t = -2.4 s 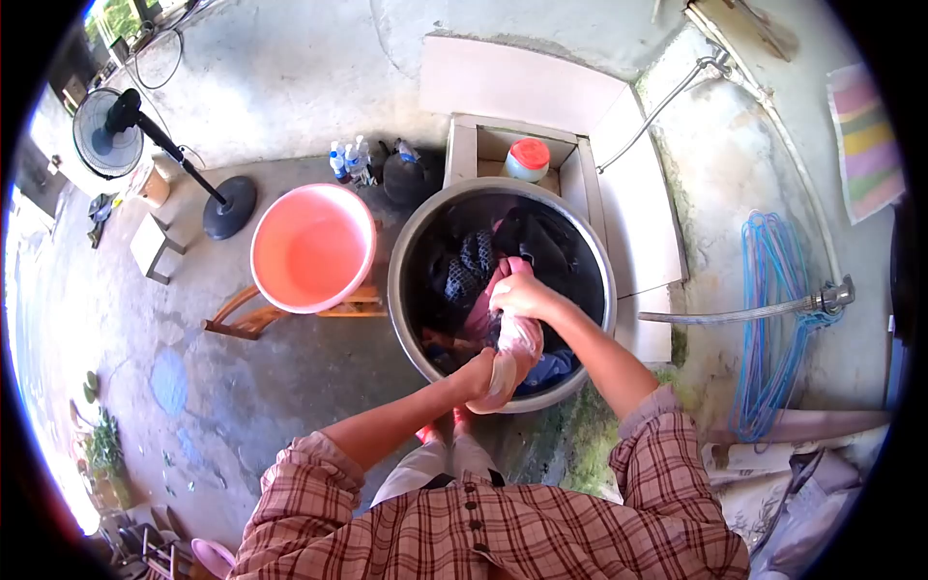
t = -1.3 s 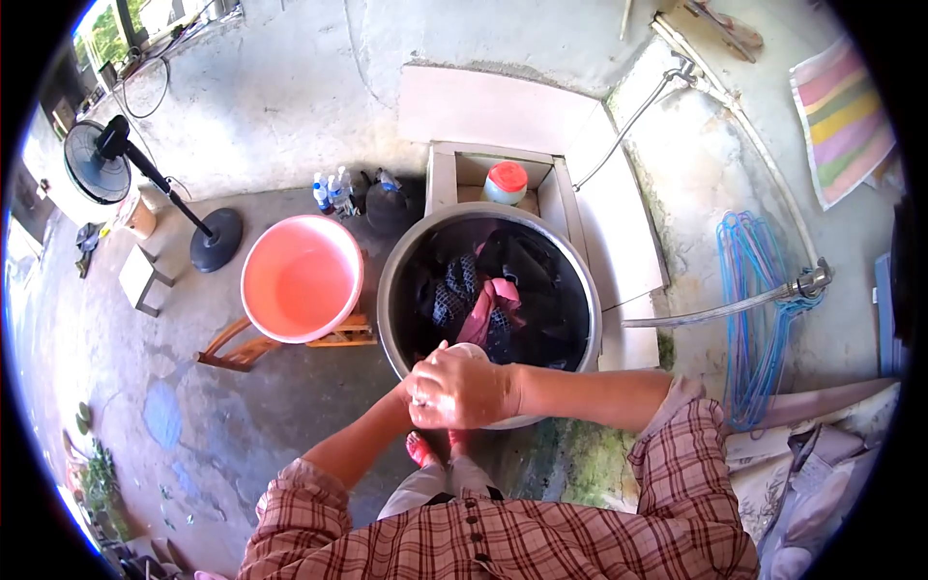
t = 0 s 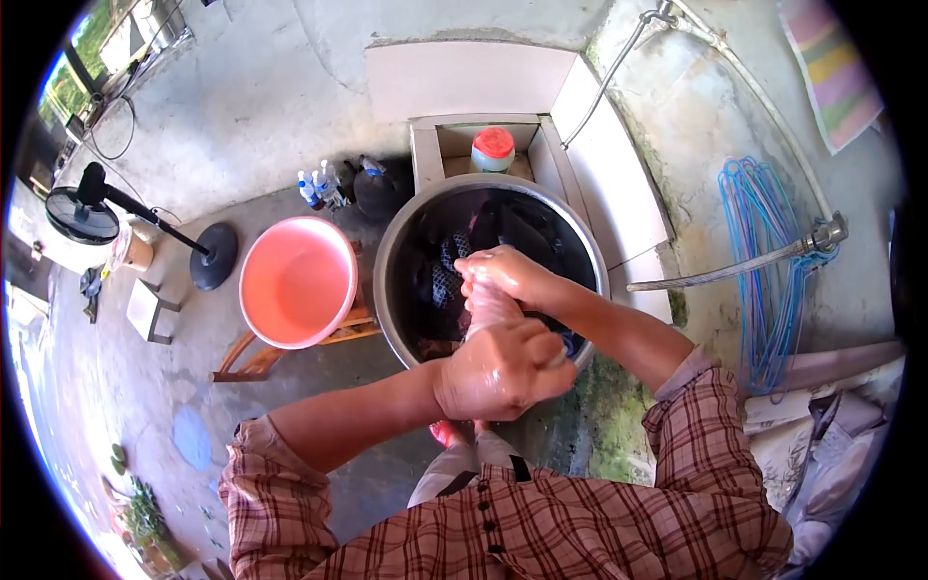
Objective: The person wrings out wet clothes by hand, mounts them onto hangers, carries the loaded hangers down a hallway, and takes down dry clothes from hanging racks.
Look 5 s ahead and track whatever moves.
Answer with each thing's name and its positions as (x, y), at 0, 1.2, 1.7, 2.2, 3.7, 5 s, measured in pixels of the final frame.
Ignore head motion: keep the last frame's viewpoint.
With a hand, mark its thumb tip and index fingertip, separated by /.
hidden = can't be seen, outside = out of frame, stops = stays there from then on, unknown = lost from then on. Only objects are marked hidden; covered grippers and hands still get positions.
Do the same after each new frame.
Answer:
pink floral pants: (493, 309) (455, 318) (403, 308) (522, 411) (518, 415) (501, 480)
left hand: (536, 392)/(560, 370) (439, 302)/(458, 307) (373, 302)/(421, 283) (508, 389)/(501, 340) (498, 418)/(515, 406) (488, 438)/(538, 437)
right hand: (458, 261)/(469, 279) (437, 287)/(449, 287) (412, 382)/(423, 374) (480, 246)/(506, 290) (446, 326)/(456, 359) (556, 405)/(456, 334)

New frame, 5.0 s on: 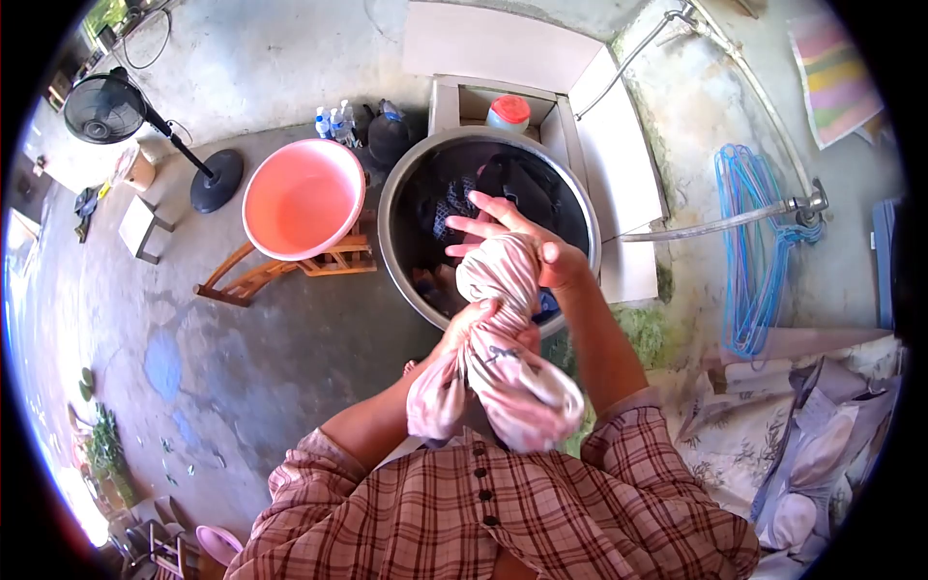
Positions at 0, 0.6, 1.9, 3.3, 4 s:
pink floral pants: (497, 348) (585, 478) (559, 428) (567, 487) (555, 489)
left hand: (491, 293)/(537, 310) (640, 454)/(632, 425) (562, 384)/(558, 379) (551, 491)/(564, 478) (553, 491)/(562, 491)
right hand: (563, 250)/(472, 197) (630, 358)/(597, 344) (531, 349)/(530, 345) (537, 415)/(508, 423) (516, 421)/(516, 416)

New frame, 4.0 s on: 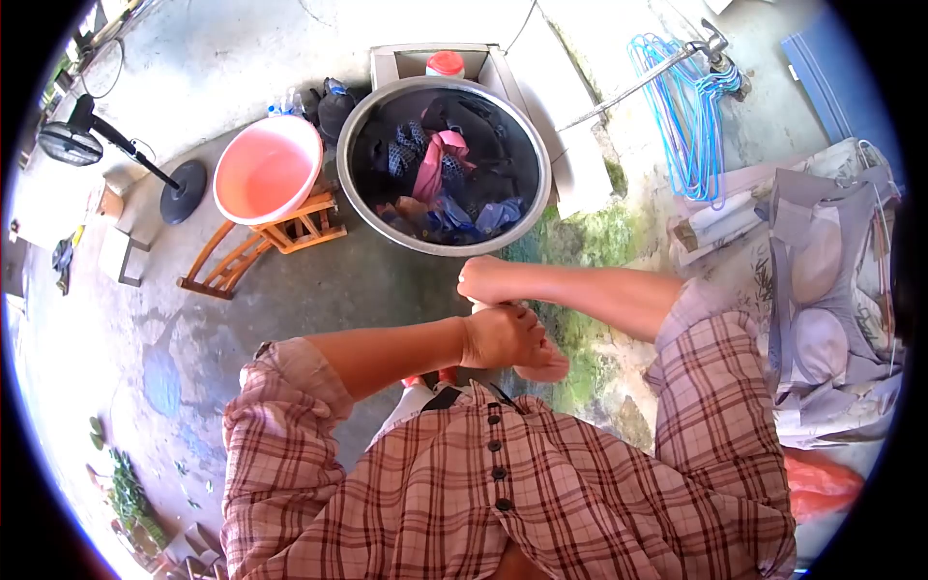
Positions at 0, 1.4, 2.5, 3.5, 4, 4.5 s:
pink floral pants: (534, 357) (427, 246) (506, 159) (338, 167) (383, 167) (361, 139)
left hand: (528, 351)/(537, 348) (429, 229)/(453, 209) (306, 219)/(314, 186) (104, 170)/(108, 144) (85, 142)/(99, 97) (94, 147)/(101, 108)
right hand: (478, 295)/(478, 293) (478, 282)/(478, 247) outside (625, 81)/(625, 34) (707, 31)/outside (724, 43)/(681, 21)

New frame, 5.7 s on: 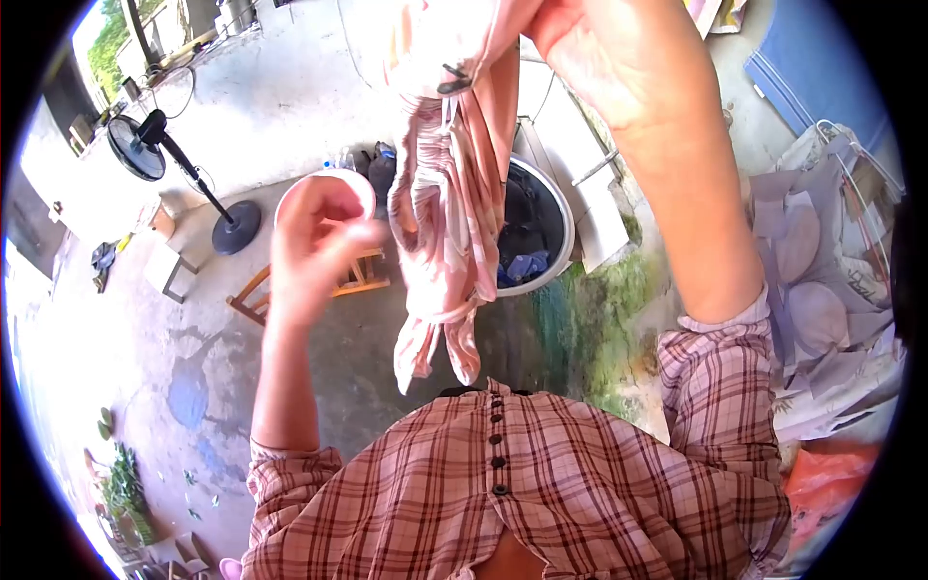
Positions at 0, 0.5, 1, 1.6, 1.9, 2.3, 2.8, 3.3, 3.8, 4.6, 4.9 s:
pink floral pants: (450, 196) (433, 218) (445, 228) (480, 234) (493, 233) (486, 214) (527, 236) (491, 222) (450, 215) (487, 199) (534, 212)
left hand: (374, 222)/(355, 208) (282, 142)/(299, 133) (307, 106)/(328, 93) (388, 152)/(384, 156) (347, 96)/(350, 108) (383, 115)/(393, 127) (541, 230)/(505, 174) (426, 119)/(450, 111) (395, 69)/(412, 66) (365, 96)/(373, 87) (429, 133)/(427, 125)
right hand: outside (556, 64)/(557, 63) (561, 178)/(564, 173) (579, 115)/(563, 117) (601, 168)/(586, 154) (632, 127)/(628, 131) (547, 116)/(544, 103) (589, 161)/(587, 140) (553, 218)/(551, 219) (612, 136)/(610, 145) (640, 147)/(627, 149)

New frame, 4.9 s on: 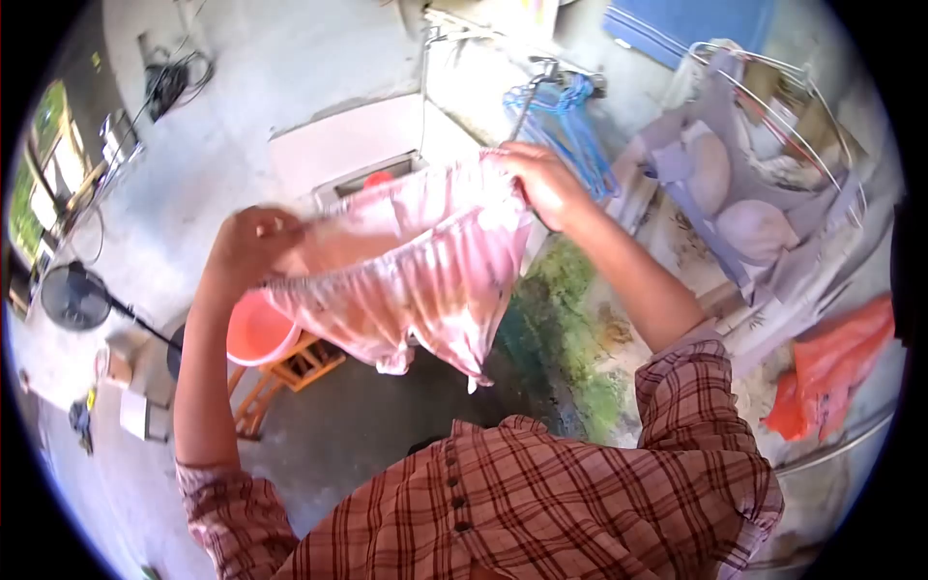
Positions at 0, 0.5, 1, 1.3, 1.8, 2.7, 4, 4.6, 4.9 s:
pink floral pants: (413, 268) (459, 337) (472, 285) (462, 276) (452, 275) (320, 293) (351, 391) (321, 389) (284, 388)
blue wire hanger: hidden hidden hidden (581, 134) (590, 131) (513, 230) (354, 288) (385, 299) (390, 236)
left hand: (294, 233)/(291, 225) (407, 334)/(399, 312) (423, 225)/(439, 222) (413, 233)/(424, 221) (391, 227)/(406, 211) (266, 213)/(283, 203) (354, 299)/(364, 297) (280, 273)/(289, 276) (213, 275)/(218, 275)
right hand: (495, 159)/(485, 166) (518, 263)/(513, 254) (571, 142)/(583, 135) (578, 134)/(582, 126) (596, 114)/(599, 114) (548, 247)/(541, 247) (355, 258)/(364, 281) (388, 254)/(377, 253) (502, 166)/(485, 187)

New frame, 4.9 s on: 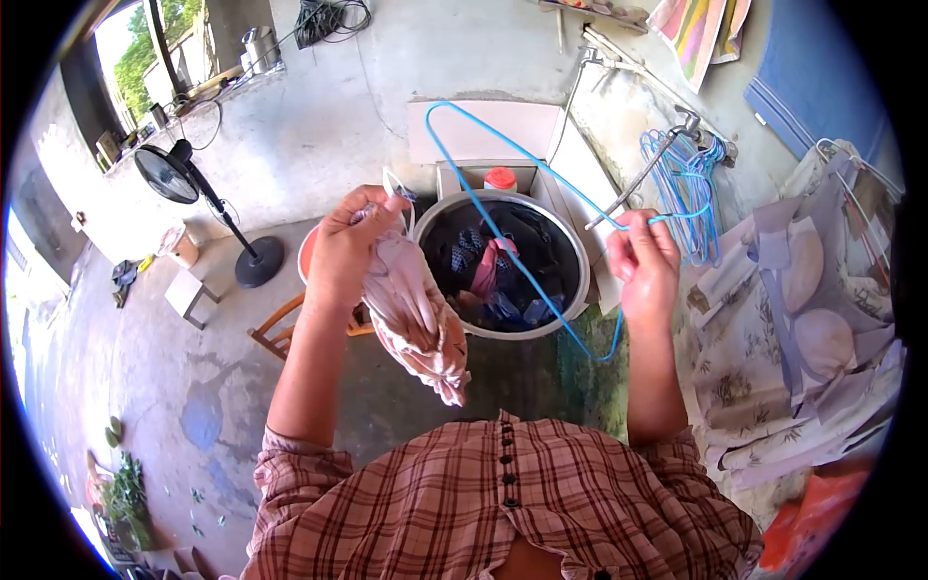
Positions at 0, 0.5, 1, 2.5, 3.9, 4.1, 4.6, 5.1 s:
pink floral pants: (413, 312) (423, 316) (432, 332) (502, 310) (521, 284) (528, 288) (529, 296) (510, 278)
blue wire hanger: (544, 232) (438, 352) (442, 373) (550, 259) (565, 227) (570, 221) (553, 228) (533, 188)
left hand: (392, 203)/(396, 206) (442, 223)/(450, 222) (456, 239)/(460, 229) (391, 215)/(388, 203) (413, 166)/(413, 166) (447, 181)/(447, 174) (472, 214)/(451, 216) (436, 173)/(420, 182)
right hand: (642, 215)/(624, 225) (484, 276)/(485, 302) (480, 295)/(481, 315) (580, 247)/(578, 251) (601, 183)/(599, 196) (597, 171)/(594, 183) (575, 209)/(586, 210) (604, 205)/(605, 204)

